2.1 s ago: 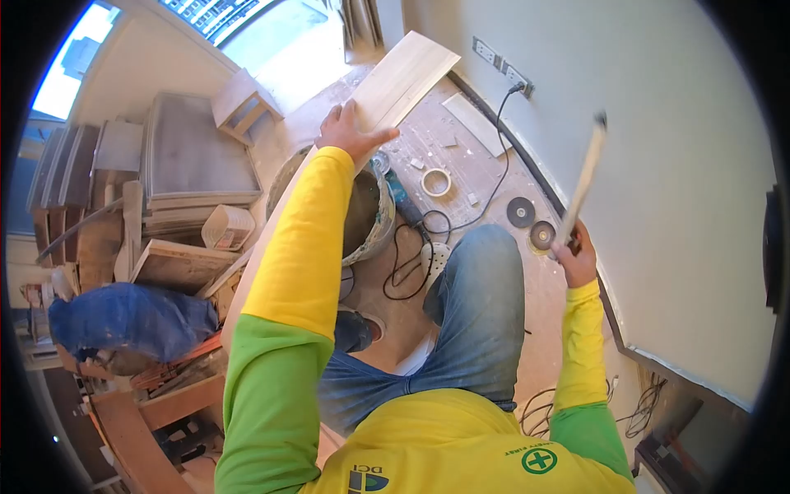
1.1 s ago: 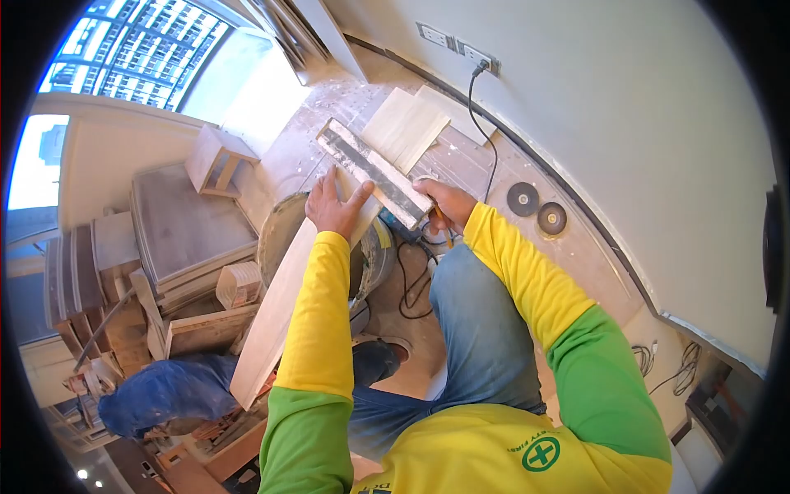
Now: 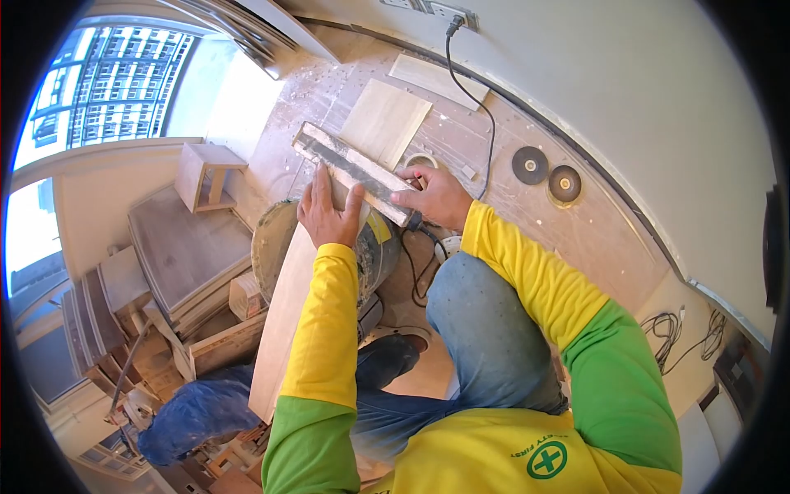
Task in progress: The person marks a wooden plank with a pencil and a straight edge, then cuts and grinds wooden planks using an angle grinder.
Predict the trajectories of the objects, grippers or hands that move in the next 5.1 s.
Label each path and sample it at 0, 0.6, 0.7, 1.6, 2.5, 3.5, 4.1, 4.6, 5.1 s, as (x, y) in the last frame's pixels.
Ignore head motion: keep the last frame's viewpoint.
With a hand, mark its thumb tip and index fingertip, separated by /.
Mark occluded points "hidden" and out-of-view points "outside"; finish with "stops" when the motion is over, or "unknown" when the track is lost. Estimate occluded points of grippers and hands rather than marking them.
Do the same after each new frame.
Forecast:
long light wooden plank: (309, 241) (308, 238) (307, 236) (310, 237) (307, 239) (306, 243) (303, 250) (295, 274) (294, 292)
white and grey straight edge: (357, 174) (357, 174) (358, 173) (358, 173) (358, 173) (355, 172) (357, 168) (375, 155) (597, 237)
yellow pencil: hidden hidden hidden (451, 150) (415, 151) (358, 134) (417, 142) (452, 201) hidden
left hand: (359, 187)/(320, 166) (365, 187)/(320, 166) (365, 187)/(320, 165) (364, 188)/(320, 167) (365, 186)/(320, 166) (366, 187)/(320, 165) (364, 187)/(319, 166) (343, 192)/(304, 174) (338, 241)/(305, 220)
right hand: (393, 197)/(398, 180) (396, 194)/(401, 176) (396, 192)/(402, 175) (435, 133)/(433, 145) (421, 146)/(419, 150) (343, 137)/(349, 134) (419, 120)/(431, 141) (425, 173)/(428, 179) (618, 280)/(615, 276)

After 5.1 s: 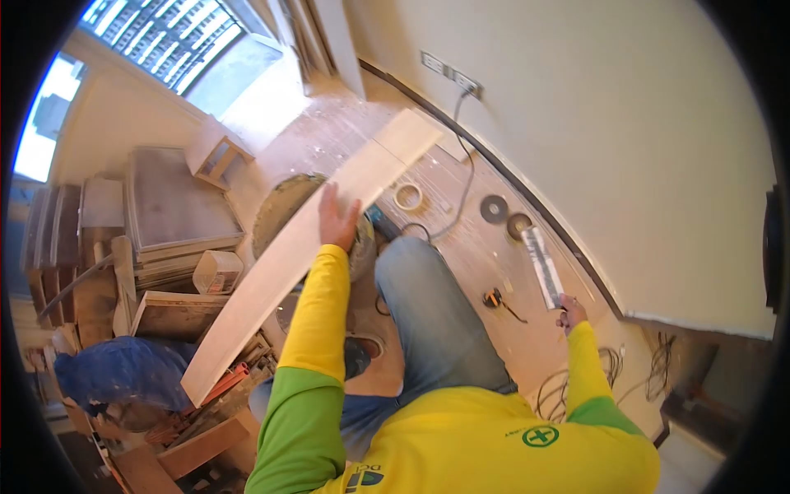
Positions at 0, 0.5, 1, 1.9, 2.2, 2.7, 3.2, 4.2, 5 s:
long light wooden plank: (301, 237) (304, 233) (286, 252) (298, 227) (308, 222) (316, 217) (315, 220) (286, 252) (276, 271)
white and grey straight edge: (543, 267) (561, 284) (563, 267) (565, 278) stops
yellow pencil: hidden hidden hidden (478, 296) (493, 286) (464, 251) (434, 218) (505, 308) hidden
roll of masking tape: (409, 196) (409, 196) (409, 196) (409, 196) (409, 196) (409, 196) (433, 208) (543, 265) (543, 265)
left hand: (356, 202)/(332, 183) (242, 311)/(226, 296) (230, 327)/(223, 320) (246, 338)/(249, 339) (259, 312)/(254, 307) (248, 316)/(249, 315) (251, 312)/(252, 310) (250, 327)/(250, 324) (262, 323)/(266, 324)
right hand: (561, 291)/(558, 292) (570, 307)/(564, 316) (549, 295)/(549, 300) (473, 303)/(467, 294) (486, 294)/(486, 294) (427, 227)/(432, 214) (435, 225)/(440, 219) (503, 307)/(501, 309) unknown

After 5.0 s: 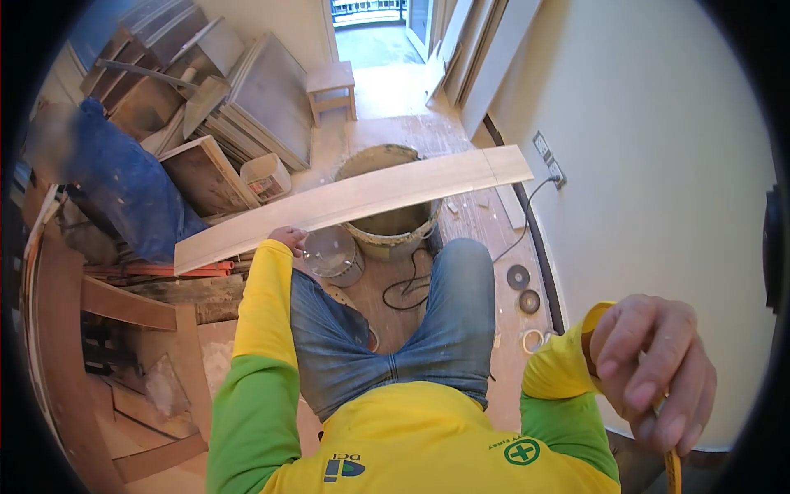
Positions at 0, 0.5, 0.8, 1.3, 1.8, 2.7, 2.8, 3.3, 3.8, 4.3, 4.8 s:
long light wooden plank: (355, 198) (353, 197) (354, 196) (355, 196) (362, 189) (388, 200) (388, 199) (380, 197) (354, 198) stops
teal angle grinder: (434, 241) (434, 241) (434, 241) (434, 241) (434, 241) (435, 227) (435, 227) (465, 237) (571, 325) (504, 252) (540, 255)
left hand: (305, 230)/(304, 235) (301, 230)/(302, 235) (299, 230)/(300, 236) (298, 231)/(299, 237) (296, 231)/(294, 233) (321, 231)/(316, 244) (322, 232)/(316, 245) (334, 226)/(328, 239) (442, 237)/(446, 233) (505, 271)/(507, 262) (524, 298)/(527, 273)

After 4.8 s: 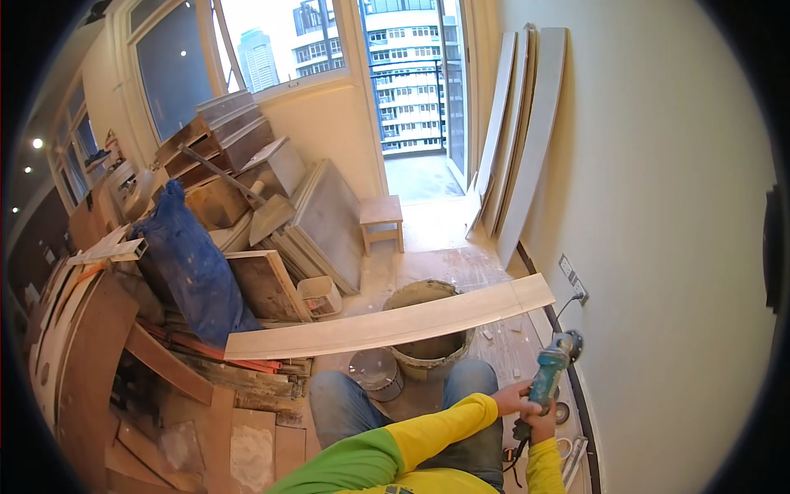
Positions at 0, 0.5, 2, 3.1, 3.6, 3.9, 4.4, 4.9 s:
long light wooden plank: (395, 326) (395, 326) (395, 326) (407, 322) stops
teal angle grinder: (551, 368) (562, 397) (554, 383) (496, 298) stops
left hand: (539, 405)/(544, 385) (530, 446)/(548, 399) (531, 439)/(543, 394) (476, 348)/(478, 316) (485, 345)/(485, 316) stops
right hand: (524, 412)/(539, 393) (549, 422)/(547, 415) (544, 405)/(538, 397) (501, 329)/(516, 310) (499, 331)/(514, 313) stops

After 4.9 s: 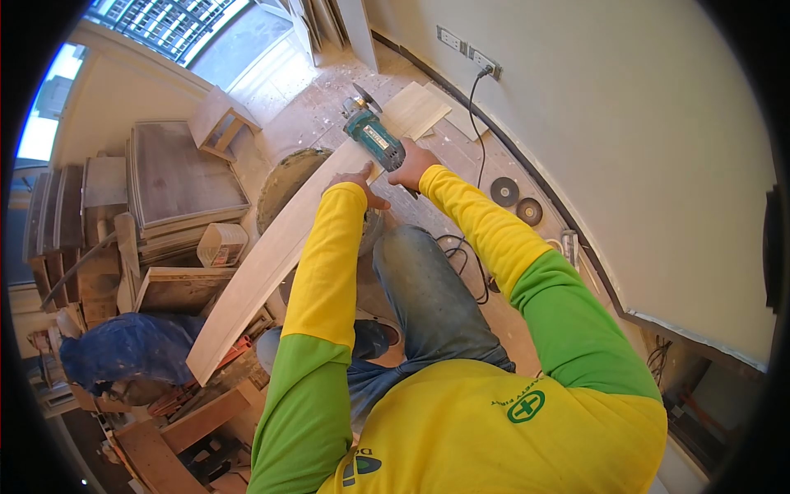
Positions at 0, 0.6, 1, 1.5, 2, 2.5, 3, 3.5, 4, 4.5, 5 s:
teal angle grinder: (373, 136) (374, 137) (378, 141) (377, 137) (385, 145) (380, 138) (395, 154) (403, 162) (408, 165) (383, 143) (396, 154)
right hand: (391, 179)/(402, 147) (395, 183)/(406, 148) (400, 186)/(411, 152) (396, 183)/(407, 153) (404, 192)/(415, 160) (398, 183)/(408, 156) (416, 201)/(428, 168) (425, 209)/(436, 173) (431, 213)/(441, 176) (403, 188)/(412, 159) (419, 201)/(429, 169)

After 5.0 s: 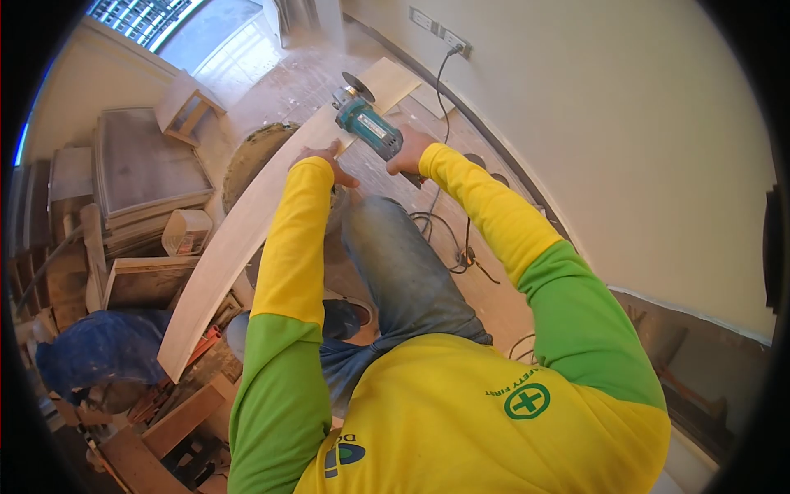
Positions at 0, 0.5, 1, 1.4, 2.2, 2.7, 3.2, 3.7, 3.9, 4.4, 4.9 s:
long light wooden plank: (268, 198) (268, 199) (268, 198) (268, 199) (254, 215) (250, 218) (253, 210) (247, 216) (252, 210) stops
teal angle grinder: (368, 125) (365, 123) (366, 123) (378, 134) (379, 133) (377, 135) (436, 170) (467, 181) (465, 207) (452, 237) (477, 211)
left hand: (354, 186)/(333, 141) (356, 187)/(334, 142) (354, 186)/(331, 142) (354, 186)/(332, 142) (354, 186)/(332, 142) (356, 187)/(334, 141) (347, 190)/(325, 142) (321, 183)/(292, 131) (332, 186)/(298, 142) (471, 326)/(452, 267) (473, 308)/(459, 262)
right hand: (390, 170)/(399, 140) (386, 167)/(396, 138) (386, 166)/(395, 135) (400, 179)/(409, 146) (398, 179)/(406, 149) (396, 181)/(406, 149) (439, 229)/(446, 187) (461, 251)/(473, 204) (458, 264)/(465, 227) (457, 265)/(449, 242) (475, 235)/(469, 217)

